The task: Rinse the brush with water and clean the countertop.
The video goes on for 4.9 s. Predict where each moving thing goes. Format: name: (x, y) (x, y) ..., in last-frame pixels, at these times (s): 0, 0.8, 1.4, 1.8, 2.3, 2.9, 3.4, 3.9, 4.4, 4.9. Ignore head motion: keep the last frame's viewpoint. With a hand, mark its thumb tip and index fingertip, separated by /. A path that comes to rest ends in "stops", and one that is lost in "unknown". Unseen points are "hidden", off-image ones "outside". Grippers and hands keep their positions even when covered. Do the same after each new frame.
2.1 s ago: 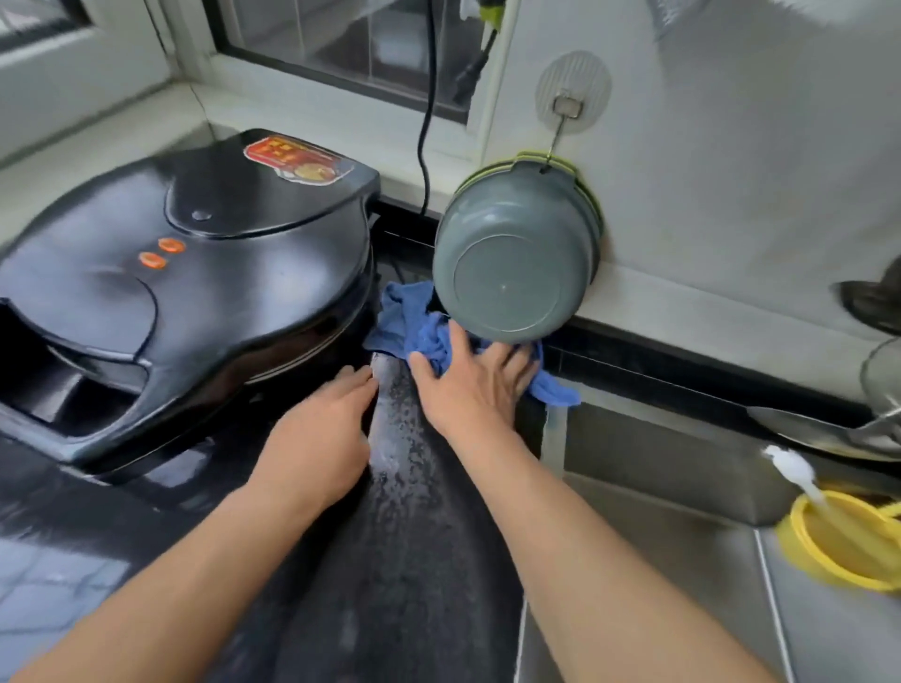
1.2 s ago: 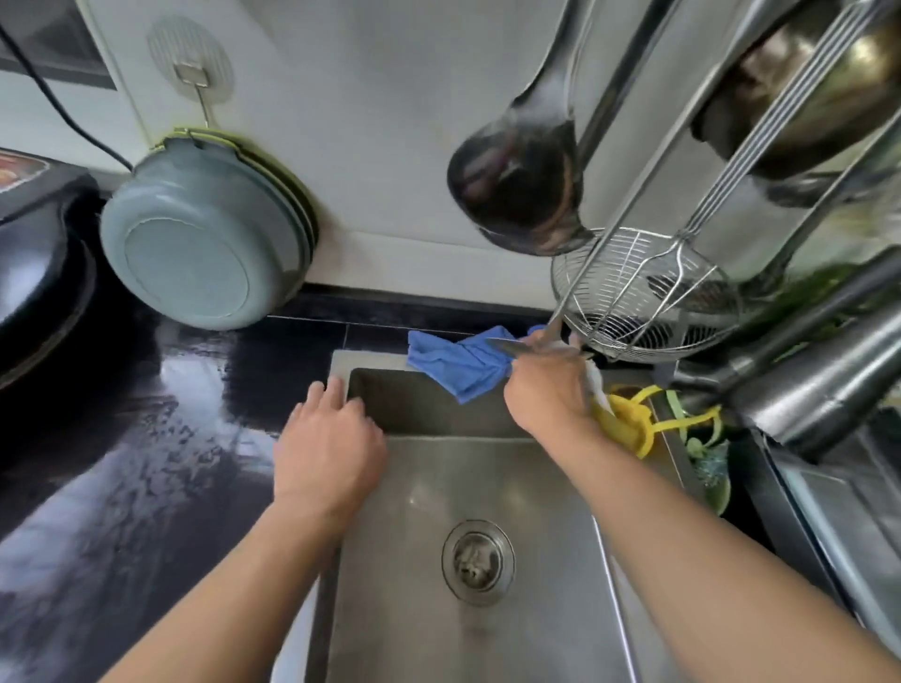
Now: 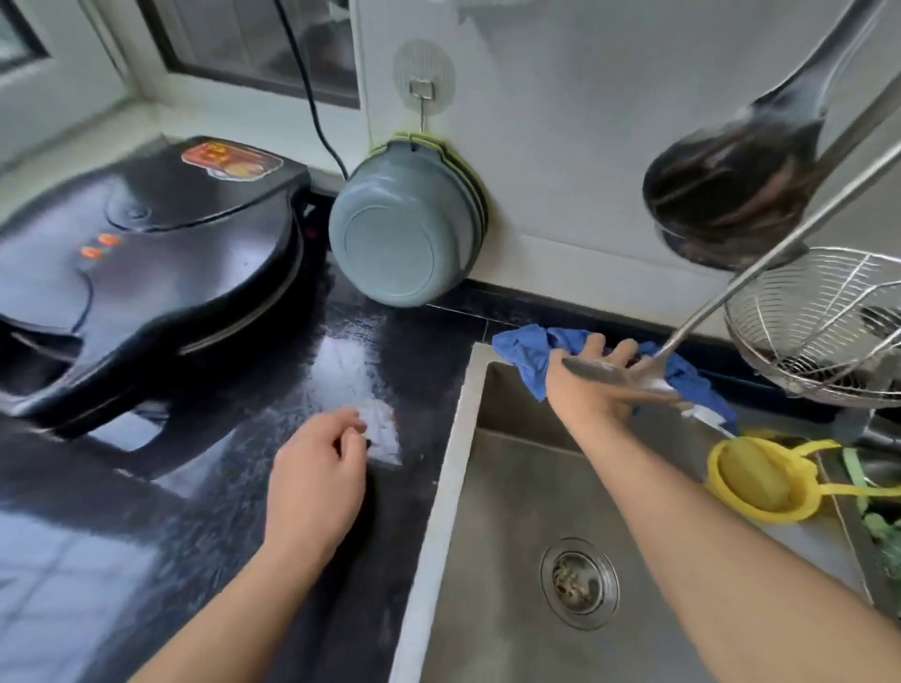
blue cleaning cloth: (591, 360) (356, 335) outside outside outside (549, 620) (551, 627) (608, 625) (645, 630) (639, 633)
small white brush: (708, 420) (708, 420) (708, 420) (708, 420) (708, 420) (708, 420) (667, 501) (795, 421) (821, 429) (859, 442)
thin metal faucet lever: hidden hidden hidden (893, 411) (893, 411) hidden hidden hidden (858, 403) outside
left hand: (346, 433)/(372, 428) (246, 473)/(262, 447) outside outside outside (522, 608)/(524, 590) (536, 618)/(542, 587) (603, 618)/(588, 575) (643, 624)/(619, 578) (630, 615)/(629, 591)
right hand: (565, 355)/(592, 362) (309, 352)/(320, 307) outside outside outside (581, 537)/(573, 542) (681, 547)/(682, 556) (818, 468)/(806, 477) (857, 451)/(866, 389) outside

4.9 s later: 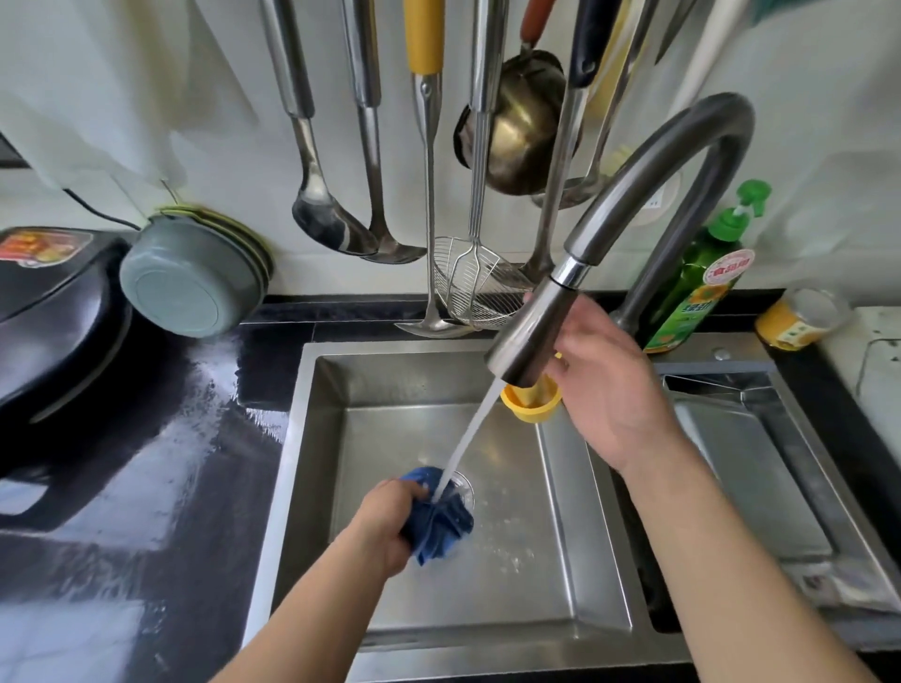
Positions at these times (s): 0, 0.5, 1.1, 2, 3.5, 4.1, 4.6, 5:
blue cleaning cloth: (436, 515) (451, 502) (475, 485) (455, 485) (448, 502) (441, 497) (442, 481) (440, 498)
small white brush: (538, 354) (524, 367) stops
steel pull-out faucet spray head: (532, 331) (482, 409) (478, 413) (510, 379) (535, 332) stops
left hand: (423, 505)/(435, 491) (437, 466)/(456, 484) (472, 482)/(466, 467) (463, 449)/(457, 453) (446, 494)/(448, 484) (448, 463)/(436, 459) (431, 478)/(436, 464) (432, 489)/(436, 477)
right hand: (555, 342)/(535, 297) (468, 400)/(467, 383) (462, 401)/(464, 388) (498, 357)/(497, 339) (465, 464)/(439, 473) (443, 495)/(432, 479) (546, 390)/(538, 375) (561, 348)/(555, 325)

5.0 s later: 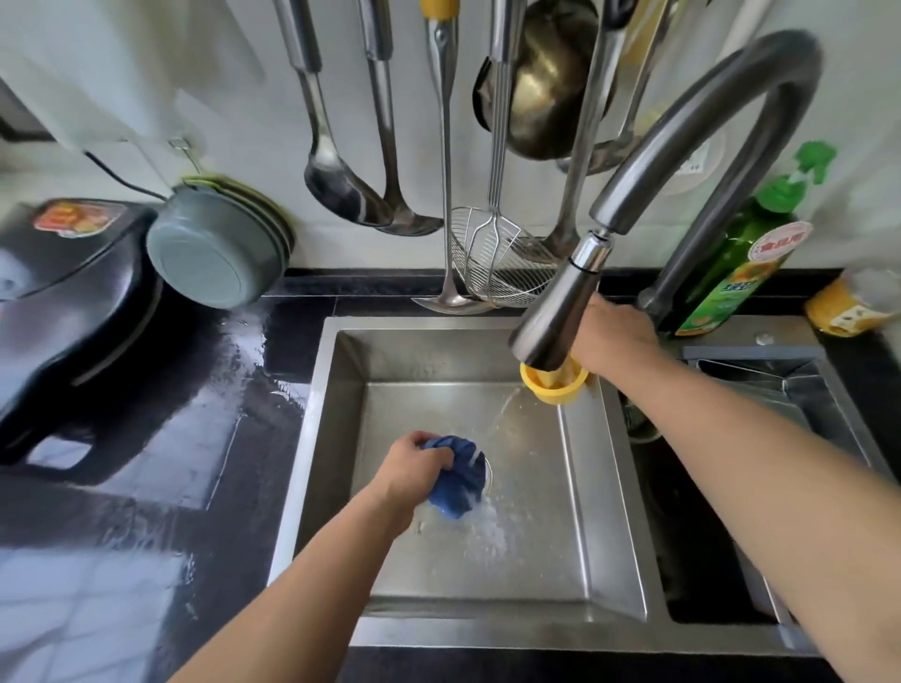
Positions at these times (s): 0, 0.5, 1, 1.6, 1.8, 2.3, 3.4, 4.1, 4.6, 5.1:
blue cleaning cloth: (456, 476) (436, 472) (438, 461) (417, 438) (435, 462) (413, 448) (394, 508) (538, 524) (664, 627) outside
left hand: (448, 466)/(452, 455) (407, 451)/(441, 433) (460, 435)/(460, 440) (409, 392)/(407, 410) (421, 440)/(434, 416) (450, 401)/(413, 428) (382, 443)/(397, 466) (495, 554)/(501, 513) (574, 637)/(586, 594) outside
right hand: (587, 329)/(581, 304) (484, 461)/(429, 482) (476, 397)/(411, 426) (451, 419)/(413, 434) (467, 420)/(419, 422) (427, 391)/(402, 436) (474, 514)/(473, 491) (570, 516)/(555, 482) (699, 452)/(614, 456) (631, 598)/(636, 573)

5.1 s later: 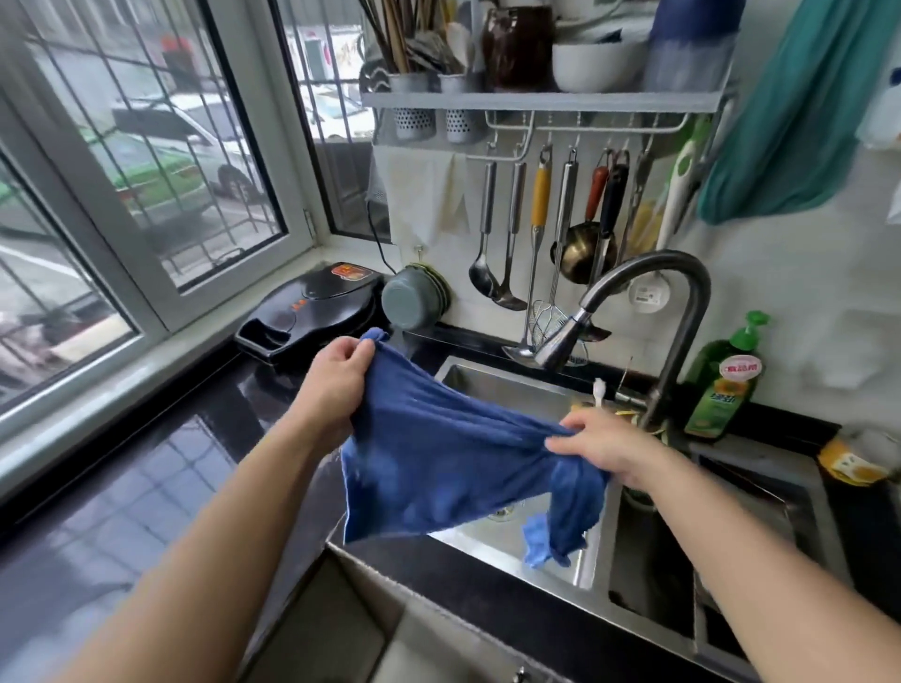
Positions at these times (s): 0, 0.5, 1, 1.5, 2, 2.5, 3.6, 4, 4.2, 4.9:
blue cleaning cloth: (458, 458) (442, 441) (349, 455) (304, 437) (280, 423) (271, 424) (250, 334) (270, 485) (272, 477) (316, 476)
left hand: (374, 336)/(377, 358) (361, 343)/(352, 355) (212, 331)/(222, 356) (252, 331)/(264, 347) (287, 411)/(305, 376) (256, 329)/(272, 340) (159, 299)/(161, 309) (183, 537)/(176, 545) (192, 510)/(183, 518) (298, 476)/(305, 454)
right hand: (545, 450)/(552, 443) (569, 450)/(551, 448) (533, 486)/(520, 489) (365, 393)/(350, 396) (321, 351)/(285, 378) (318, 491)/(313, 472) (343, 304)/(327, 295) (360, 547)/(342, 548) (364, 501)/(347, 502) (325, 496)/(359, 475)

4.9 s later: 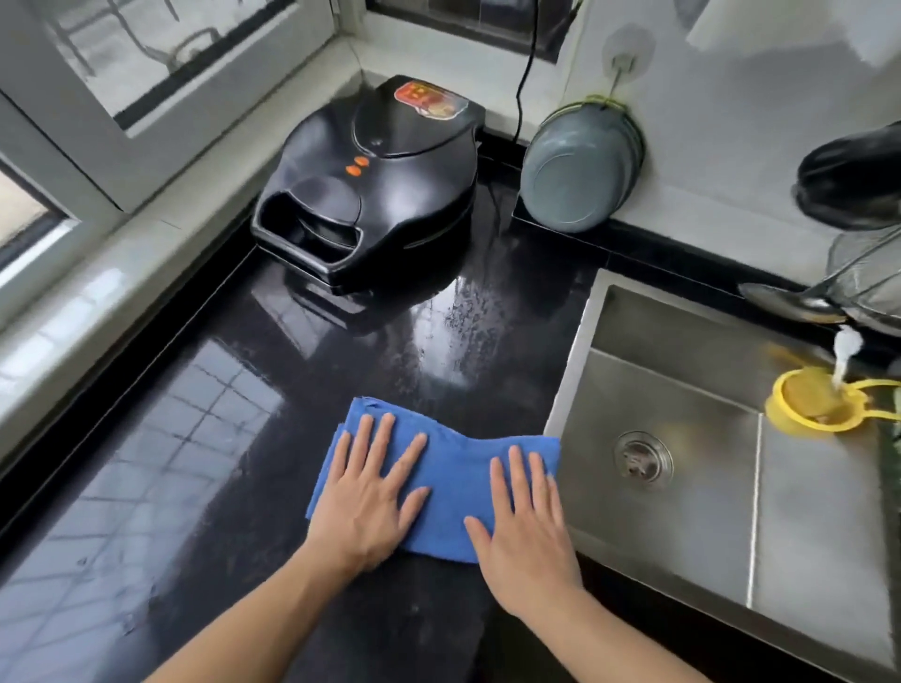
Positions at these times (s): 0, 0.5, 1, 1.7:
blue cleaning cloth: (443, 482) (537, 256) (496, 328) (484, 437)
left hand: (420, 487)/(412, 440) (524, 249)/(522, 219) (482, 327)/(481, 291) (413, 401)/(415, 397)
right hand: (472, 521)/(503, 474) (555, 265)/(584, 246) (516, 345)/(541, 310) (629, 454)/(615, 451)

